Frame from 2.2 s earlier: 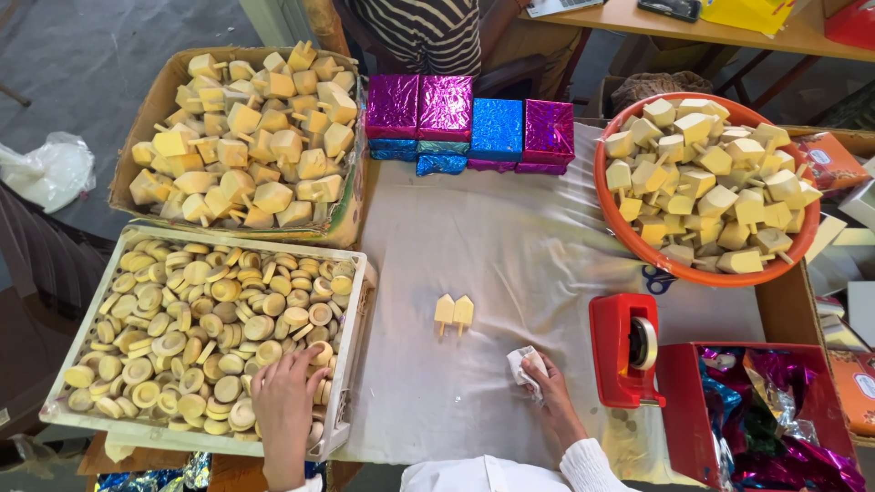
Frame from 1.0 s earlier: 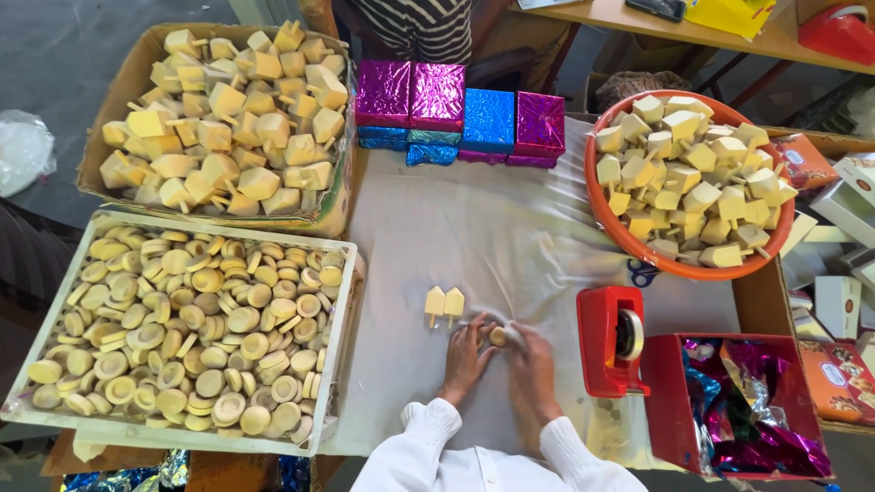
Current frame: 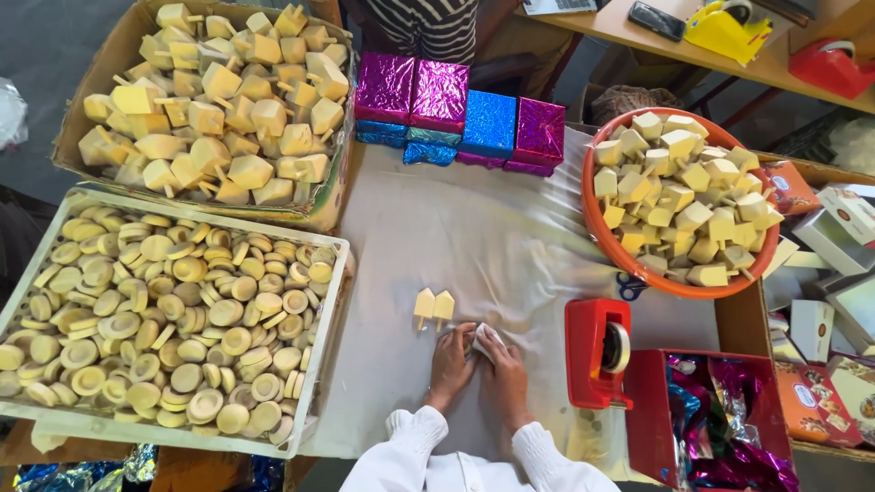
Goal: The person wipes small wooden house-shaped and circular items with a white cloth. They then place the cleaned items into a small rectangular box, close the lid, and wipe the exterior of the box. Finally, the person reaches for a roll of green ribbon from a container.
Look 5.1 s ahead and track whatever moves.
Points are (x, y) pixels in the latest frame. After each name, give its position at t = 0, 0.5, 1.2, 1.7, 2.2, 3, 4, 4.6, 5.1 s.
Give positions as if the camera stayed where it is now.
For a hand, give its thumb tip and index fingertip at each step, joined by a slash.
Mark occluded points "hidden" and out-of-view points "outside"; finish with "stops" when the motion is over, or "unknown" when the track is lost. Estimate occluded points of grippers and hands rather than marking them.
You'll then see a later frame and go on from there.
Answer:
white cloth: (485, 338) (495, 359) (504, 356) (488, 342) (500, 363) (487, 368) (510, 339) (486, 357) (480, 344)
round wooden disc: (485, 341) (485, 340) (487, 342) (486, 340) (486, 339) (485, 339) (502, 327) stops
right hand: (484, 359)/(479, 333) (502, 374)/(495, 354) (513, 363)/(502, 344) (492, 358)/(487, 333) (502, 374)/(499, 350) (492, 381)/(488, 358) (512, 361)/(507, 332) (488, 372)/(485, 349) (482, 358)/(477, 335)

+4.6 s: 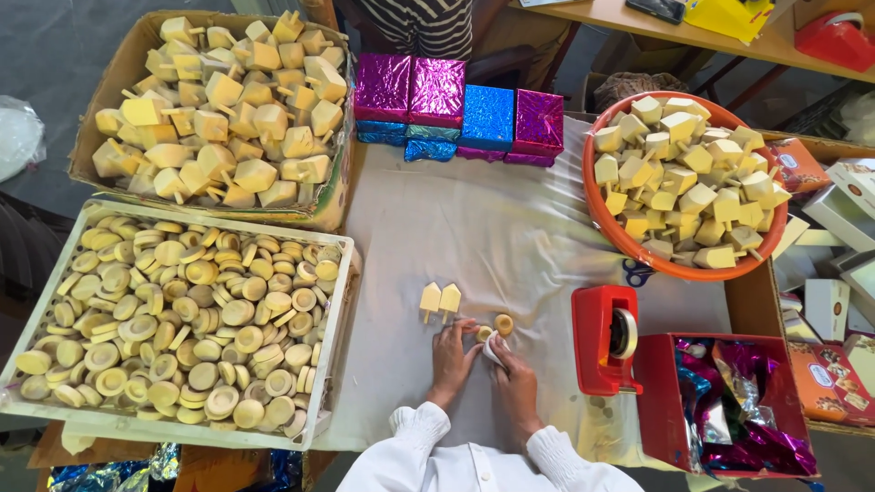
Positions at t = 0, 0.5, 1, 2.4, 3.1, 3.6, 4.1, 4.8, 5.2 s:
white cloth: (492, 348) (486, 336) (499, 344) (488, 337) (495, 336) (501, 348) (498, 354) (545, 333) (560, 315)
left hand: (482, 344)/(472, 321) (483, 347)/(476, 328) (485, 354)/(470, 324) (483, 352)/(478, 324) (485, 351)/(485, 328) (491, 357)/(480, 321) (481, 346)/(480, 324) (461, 377)/(460, 366) (411, 402)/(410, 397)
right hand: (495, 363)/(491, 340) (488, 349)/(483, 327) (504, 358)/(499, 334) (494, 364)/(477, 341) (496, 361)/(486, 334) (504, 363)/(498, 339) (495, 380)/(485, 353) (537, 356)/(536, 326) (548, 334)/(550, 309)

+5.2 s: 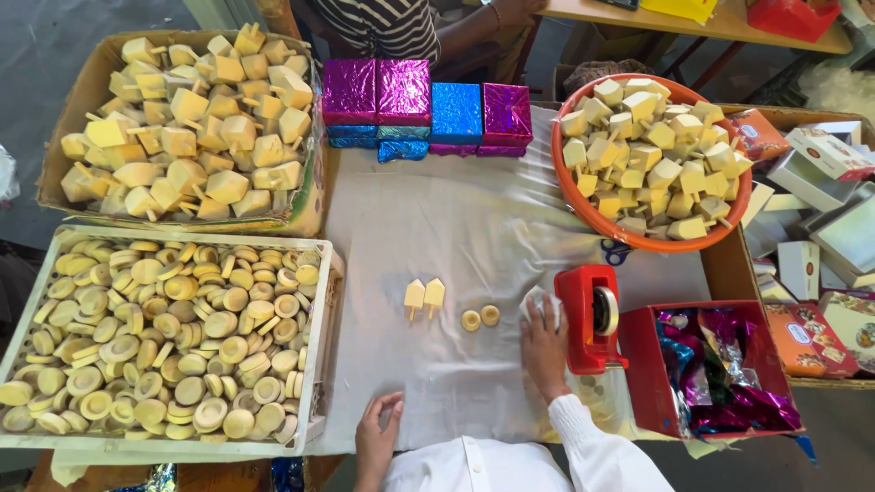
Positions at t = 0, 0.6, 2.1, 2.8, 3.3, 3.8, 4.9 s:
white rectangular box base: hidden hidden hidden (847, 288) (581, 354) (491, 336) (388, 358)
orange printed box lid: (801, 339) (801, 339) (762, 323) outside (616, 351) (591, 325) (630, 279)
left hand: (399, 403)/(399, 398) (442, 411)/(443, 398) (566, 397)/(567, 383) (566, 381)/(560, 372) (590, 357)/(564, 313) (468, 354)/(483, 331) (344, 362)/(390, 339)
right hand: (530, 324)/(529, 298) (530, 322)/(526, 300) (773, 339)/(820, 331) (874, 309)/(839, 289) (609, 355)/(582, 341) (611, 344)/(584, 333) (628, 275)/(639, 267)

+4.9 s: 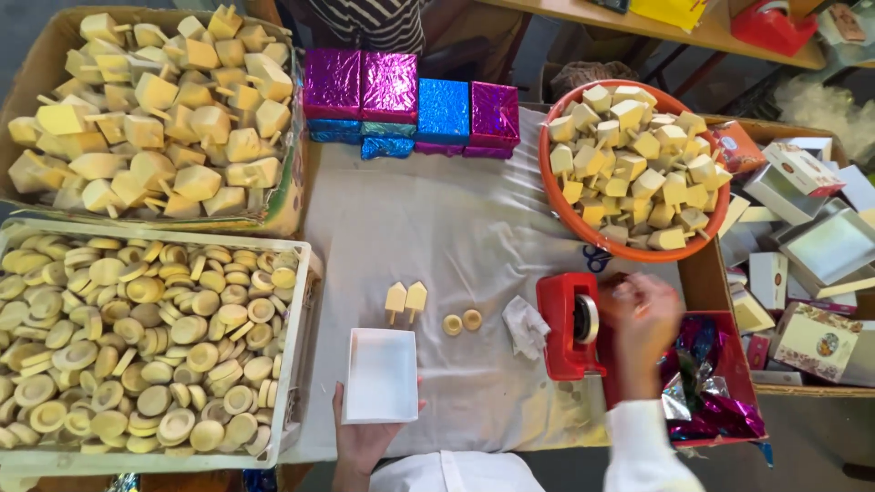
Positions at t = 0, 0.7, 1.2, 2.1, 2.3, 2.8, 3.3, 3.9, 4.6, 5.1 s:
white cloth: (525, 327) (492, 323) (492, 310) (502, 322) (533, 340) (473, 328) hidden hidden hidden hidden
white rectangular box base: (381, 376) (413, 380) (443, 375) (458, 372) (468, 352) (452, 347) stops
left hand: (336, 382)/(383, 356) (391, 392)/(390, 376) (423, 384)/(414, 358) (445, 356)/(437, 342) (462, 346)/(444, 313) (453, 380)/(418, 334) (457, 381)/(425, 328) (460, 381)/(427, 329) (457, 380)/(430, 335) (458, 379)/(431, 336)
right hand: (620, 290)/(630, 281) (505, 350)/(490, 324) (502, 324)/(499, 302) (502, 326)/(506, 309) (539, 338)/(546, 325) (482, 349)/(475, 332) (437, 356)/(429, 335) (471, 371)/(460, 373) (443, 352)/(431, 341) (476, 340)/(468, 325)

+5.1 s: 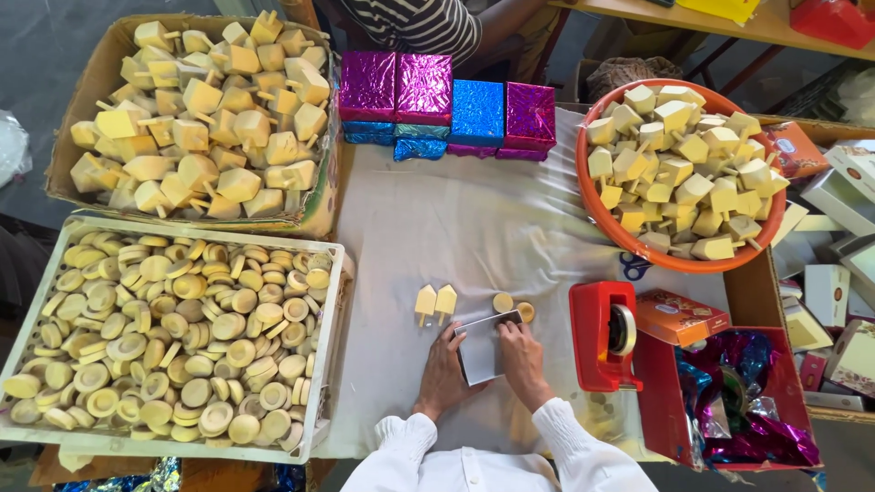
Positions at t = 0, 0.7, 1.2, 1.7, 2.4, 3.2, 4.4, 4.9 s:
white cloth: hidden hidden (477, 364) (479, 367) (482, 371) hidden hidden (497, 326)
right hand: (508, 342)/(500, 326) (510, 353)/(512, 354) (474, 358)/(473, 354) (498, 343)/(494, 322) (485, 373)/(475, 374) (478, 351)/(463, 337) (492, 366)/(496, 364) (505, 338)/(503, 321)

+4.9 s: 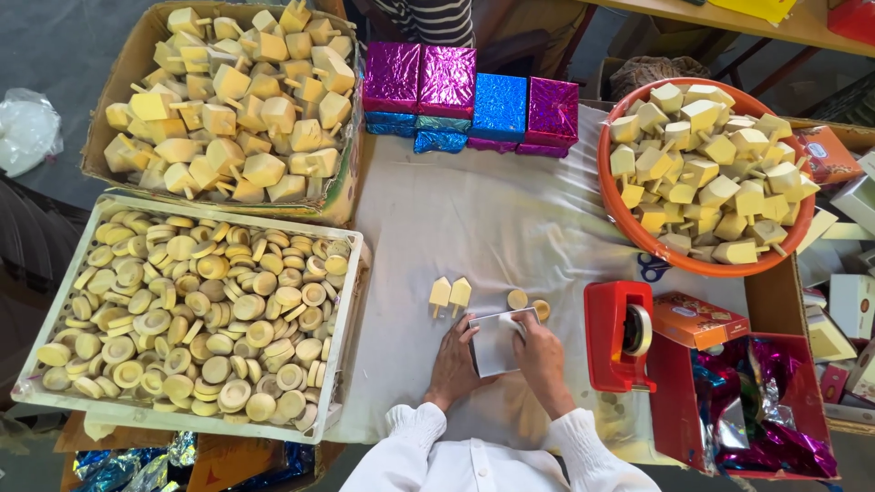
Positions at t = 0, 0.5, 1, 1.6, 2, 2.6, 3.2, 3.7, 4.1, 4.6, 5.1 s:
white cloth: (510, 323) (503, 345) (496, 368) (494, 342) hidden hidden (493, 362) (559, 235) stops
left hand: (501, 374)/(476, 329) (498, 375)/(475, 330) (498, 376)/(477, 331) (499, 377)/(476, 330) (500, 374)/(476, 329) (501, 375)/(476, 330) (500, 378)/(477, 329) (499, 374)/(478, 330) (501, 376)/(478, 328) (454, 333)/(437, 307) (443, 310)/(445, 270)
right hand: (517, 334)/(516, 317) (489, 357)/(479, 333) (500, 373)/(488, 373) (508, 361)/(489, 342) (500, 349)/(489, 330) (514, 351)/(518, 350) (496, 357)/(491, 359) (550, 255)/(563, 230) (528, 313)/(540, 287) (535, 362)/(545, 337) (541, 364)/(546, 342)

